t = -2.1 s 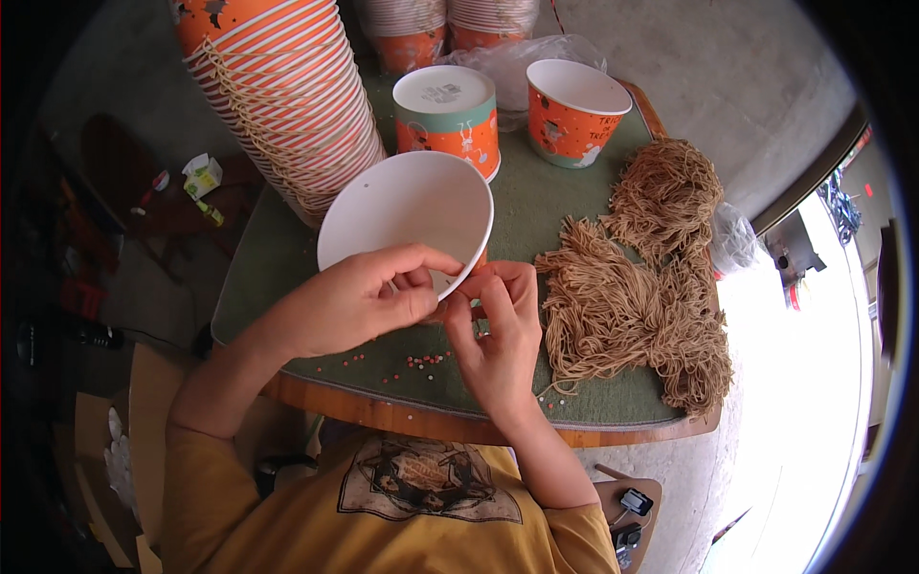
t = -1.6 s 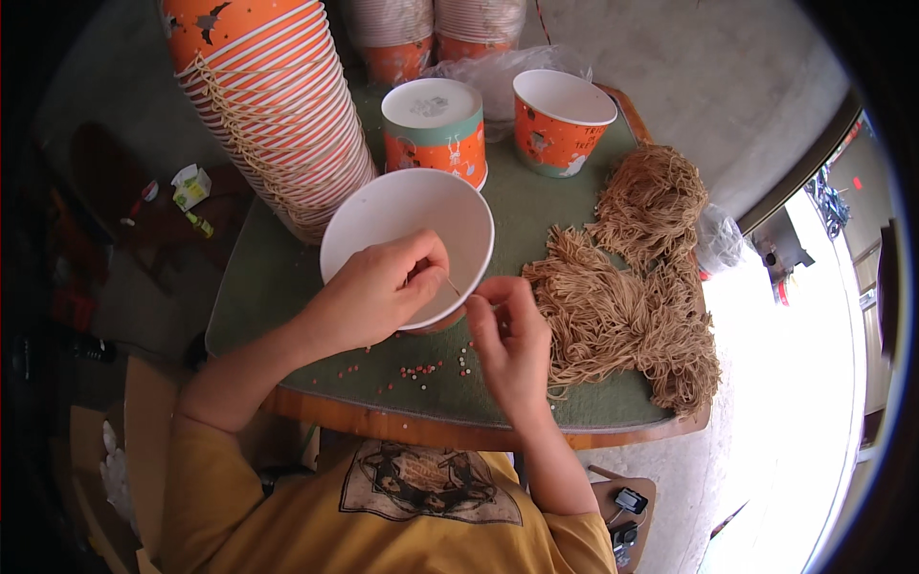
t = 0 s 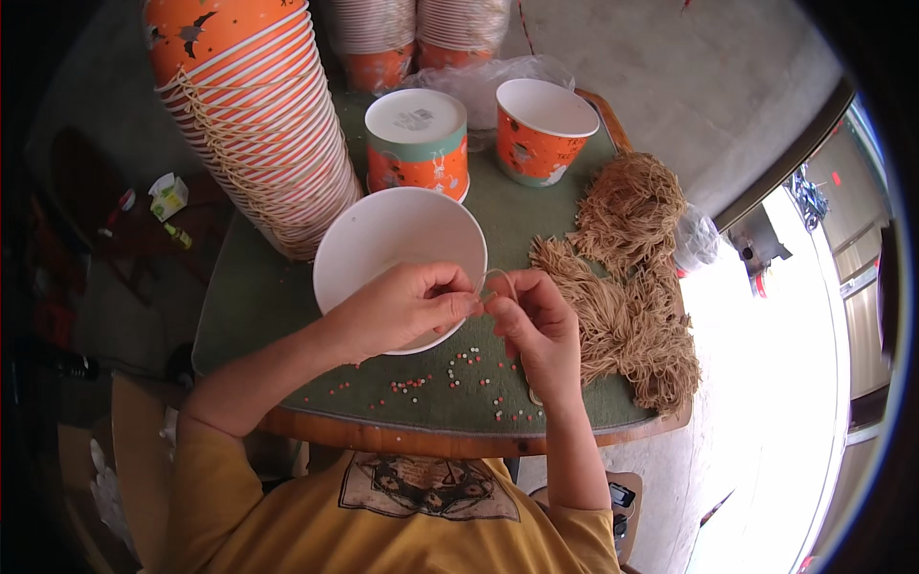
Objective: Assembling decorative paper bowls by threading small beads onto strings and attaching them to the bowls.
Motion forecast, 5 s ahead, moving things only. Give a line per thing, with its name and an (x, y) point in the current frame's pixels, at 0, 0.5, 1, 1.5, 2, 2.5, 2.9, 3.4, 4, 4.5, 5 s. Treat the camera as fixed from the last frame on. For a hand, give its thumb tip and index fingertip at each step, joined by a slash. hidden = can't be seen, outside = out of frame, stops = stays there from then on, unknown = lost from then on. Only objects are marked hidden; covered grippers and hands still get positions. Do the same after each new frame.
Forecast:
piece of tan twine: (495, 274) (474, 309) (467, 308) (462, 303) (463, 307) (460, 311) (466, 309) (468, 307) (473, 320) (479, 314) (470, 321)
left hand: (474, 306)/(471, 315) (468, 295)/(476, 301) (450, 298)/(464, 278) (451, 308)/(467, 289) (448, 307)/(455, 299) (452, 311)/(448, 298) (457, 310)/(458, 275) (457, 310)/(462, 273) (460, 317)/(469, 289) (462, 321)/(470, 295) (459, 325)/(474, 294)
right hand: (499, 295)/(494, 288) (461, 322)/(471, 315) (481, 307)/(487, 291) (473, 310)/(481, 309) (463, 318)/(481, 315) (463, 321)/(479, 316) (474, 312)/(485, 307) (475, 319)/(480, 308) (486, 311)/(477, 317) (490, 318)/(483, 319) (479, 319)/(479, 323)

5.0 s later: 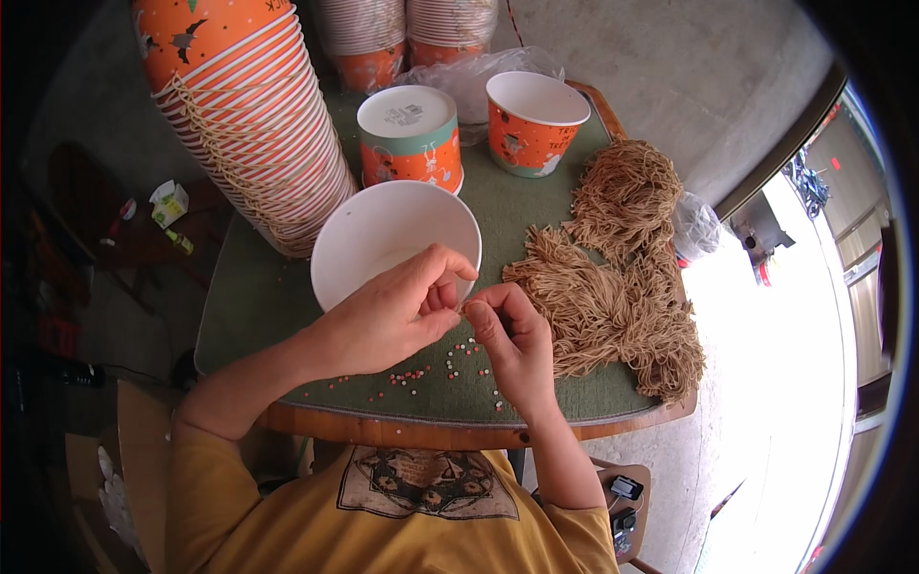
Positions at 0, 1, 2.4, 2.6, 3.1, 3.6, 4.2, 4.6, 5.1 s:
orange paper bowl with white inside: (396, 257) (386, 259) (427, 255) (427, 253) (423, 248) (401, 261) (373, 281) stops
piece of tan twine: (462, 309) (439, 317) (400, 362) (390, 369) (376, 362) (415, 396) (452, 273) (427, 294) (435, 283)
left hand: (451, 312)/(464, 280) (423, 303)/(429, 296) (401, 346)/(412, 353) (394, 327)/(409, 336) (381, 306)/(400, 316) (445, 396)/(458, 344) (322, 266)/(323, 258) (464, 436)/(440, 391) (426, 392)/(420, 392)
right hand: (472, 307)/(473, 311) (443, 337)/(449, 345) (397, 395)/(394, 388) (393, 399)/(393, 394) (378, 397)/(379, 393) (434, 469)/(420, 463) (629, 298)/(618, 322) (547, 312)/(524, 345) (473, 375)/(477, 338)

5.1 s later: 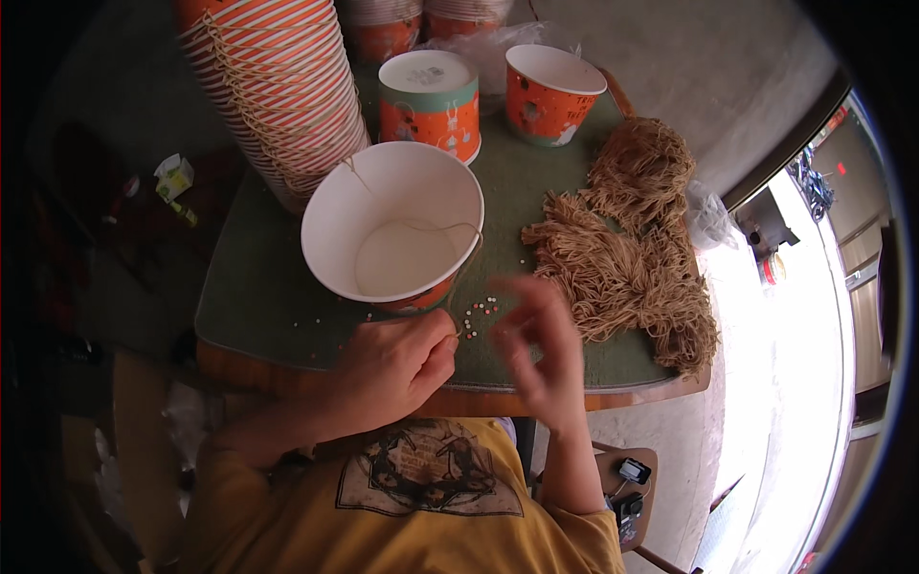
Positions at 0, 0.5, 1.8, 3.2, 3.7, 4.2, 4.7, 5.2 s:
orange paper bowl with white inside: (392, 227) (392, 227) (394, 220) (394, 221) (398, 218) (403, 213) (409, 213) (414, 221)
piece of tan twine: (462, 230) (473, 231) (472, 228) (468, 221) (476, 240) (484, 207) (502, 215) (490, 252)
left hand: (449, 347)/(443, 346) (406, 311)/(407, 298) (435, 268)/(432, 266) (456, 261)/(467, 240) (468, 261)/(471, 264) (484, 241)/(483, 250) (491, 252)/(483, 260) (485, 245)/(494, 255)
right hand: (500, 330)/(505, 289) (476, 310)/(488, 319) (450, 285)/(463, 287) (466, 250)/(464, 252) (483, 270)/(489, 263) (511, 228)/(512, 222) (507, 256)/(517, 249) (476, 282)/(487, 267)

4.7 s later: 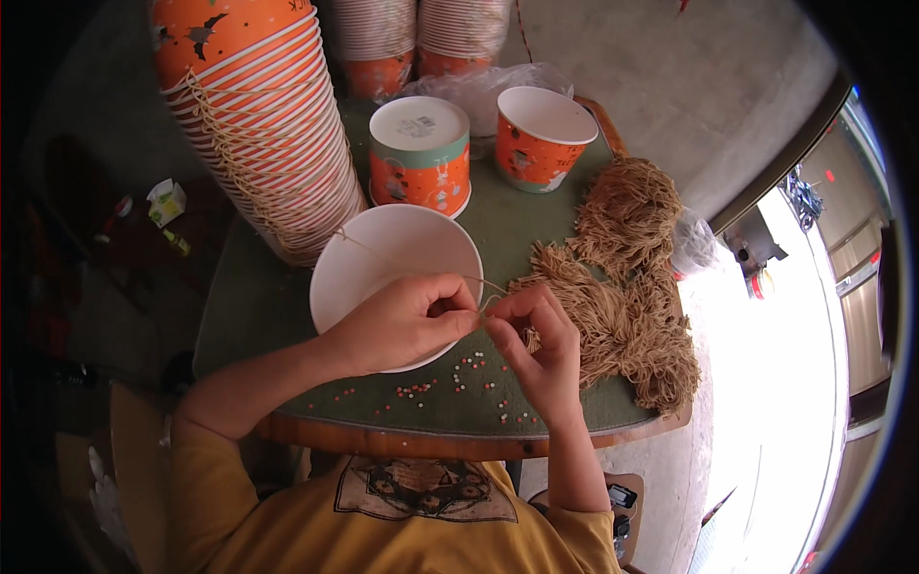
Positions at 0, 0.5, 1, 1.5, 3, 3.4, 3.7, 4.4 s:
piece of tan twine: (485, 286) (474, 323) (475, 324) (474, 315) (471, 323) (478, 327) stops
left hand: (475, 324)/(467, 329) (469, 317)/(478, 324) (460, 338)/(466, 328) (453, 337)/(477, 310) (446, 338)/(451, 327) (461, 341)/(471, 311) (463, 341)/(476, 299) (459, 342)/(480, 301)
right hand: (489, 325)/(500, 318) (460, 348)/(471, 338) (483, 344)/(487, 334) (470, 339)/(482, 338) (460, 346)/(475, 343) (475, 342)/(482, 338) (481, 347)/(491, 334) (478, 343)/(481, 342)

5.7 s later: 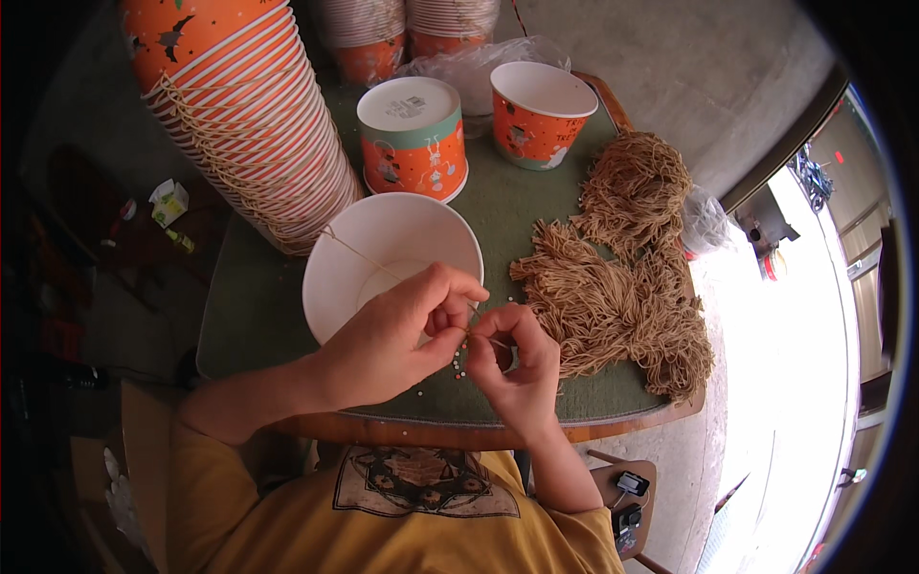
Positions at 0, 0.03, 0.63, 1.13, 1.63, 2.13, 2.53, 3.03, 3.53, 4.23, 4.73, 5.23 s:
orange paper bowl with white inside: (392, 274) (392, 274) (391, 273) (391, 273) (390, 272) (390, 272) (390, 272) (391, 271) (394, 267) (410, 253) (415, 254) (422, 250)
piece of tan twine: (472, 331) (472, 331) (472, 328) (470, 334) (471, 335) (469, 332) (470, 334) (463, 330) (455, 337) (442, 320) (441, 331) (454, 244)
left hand: (456, 332)/(476, 295) (457, 334)/(474, 297) (455, 337)/(477, 301) (453, 338)/(478, 301) (458, 335)/(493, 316) (452, 339)/(477, 303) (449, 337)/(481, 302) (444, 321)/(450, 311) (424, 337)/(438, 322) (401, 360)/(410, 361) (384, 333)/(399, 339) (370, 322)/(377, 315)
right hand: (474, 338)/(484, 334) (474, 340)/(483, 335) (475, 335)/(483, 328) (480, 353)/(481, 345) (475, 344)/(479, 338) (472, 343)/(477, 338) (485, 335)/(479, 334) (478, 341)/(473, 343) (451, 362)/(456, 364) (416, 396)/(413, 385) (407, 404)/(400, 398) (457, 339)/(450, 315)

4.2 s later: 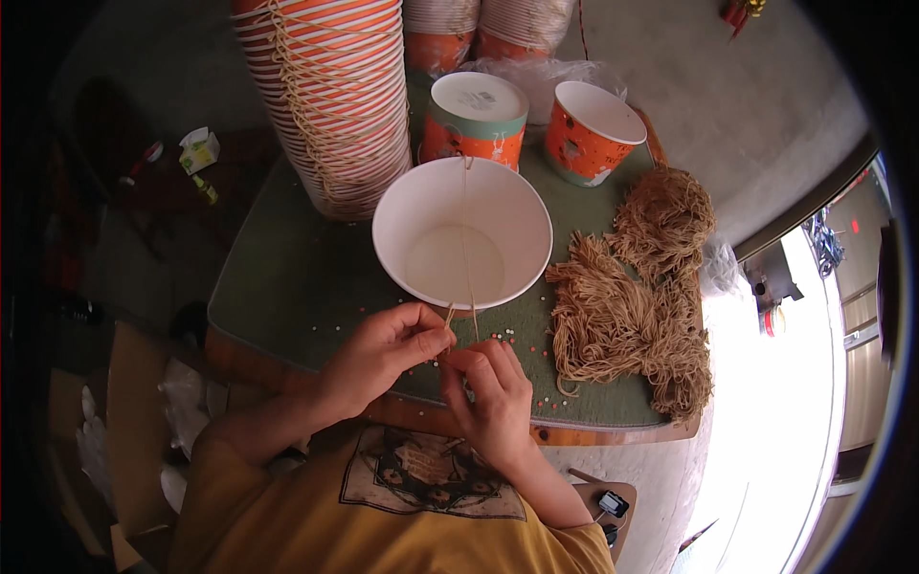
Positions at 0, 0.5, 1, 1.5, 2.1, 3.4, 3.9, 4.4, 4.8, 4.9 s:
orange paper bowl with white inside: (462, 235) (467, 237) (471, 236) (435, 119) outside outside outside hidden hidden hidden
piece of tan twine: (472, 309) (470, 319) (496, 239) (488, 105) outside (282, 23) hidden hidden hidden hidden
orange paper bowl with white inside: (593, 133) (593, 133) (593, 133) (593, 133) (593, 133) (593, 133) (594, 165) (464, 220) stops
left hand: (444, 334)/(450, 338) (432, 306)/(444, 314) (412, 294)/(419, 290) (350, 159)/(306, 17) unknown
right hand: (448, 374)/(451, 361) (436, 381)/(434, 373) (497, 324)/(500, 299) (612, 28)/(584, 38) unknown

